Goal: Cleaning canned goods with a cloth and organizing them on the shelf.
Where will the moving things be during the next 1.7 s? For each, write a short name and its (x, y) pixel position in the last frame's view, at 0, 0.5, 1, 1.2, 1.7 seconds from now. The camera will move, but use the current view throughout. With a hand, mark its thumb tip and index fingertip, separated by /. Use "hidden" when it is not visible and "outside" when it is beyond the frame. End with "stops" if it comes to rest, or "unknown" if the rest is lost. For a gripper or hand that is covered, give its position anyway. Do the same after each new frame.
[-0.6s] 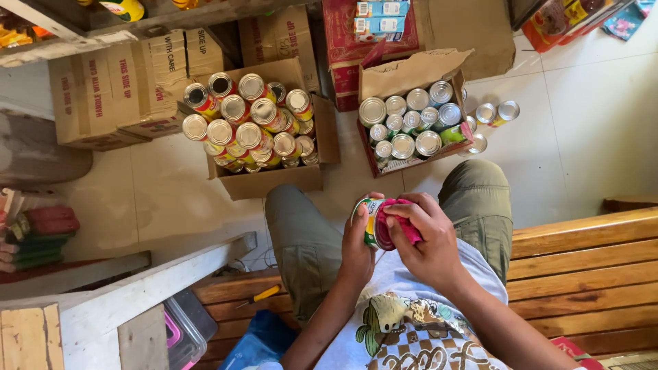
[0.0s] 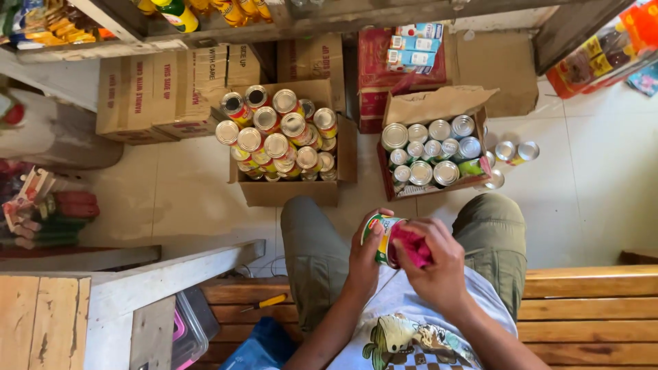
short tin can with green and yellow label: (382, 238) (374, 240) (381, 236) (373, 228) (372, 232)
pink cloth: (410, 245) (406, 239) (399, 243) (390, 268) (403, 259)
left hand: (380, 229)/(390, 214) (362, 226)/(378, 211) (367, 221)/(386, 211) (353, 217)/(375, 205) (352, 217)/(373, 203)
right hand: (399, 246)/(403, 227) (397, 237)/(399, 219) (388, 247)/(386, 223) (380, 271)/(375, 250) (394, 253)/(392, 242)

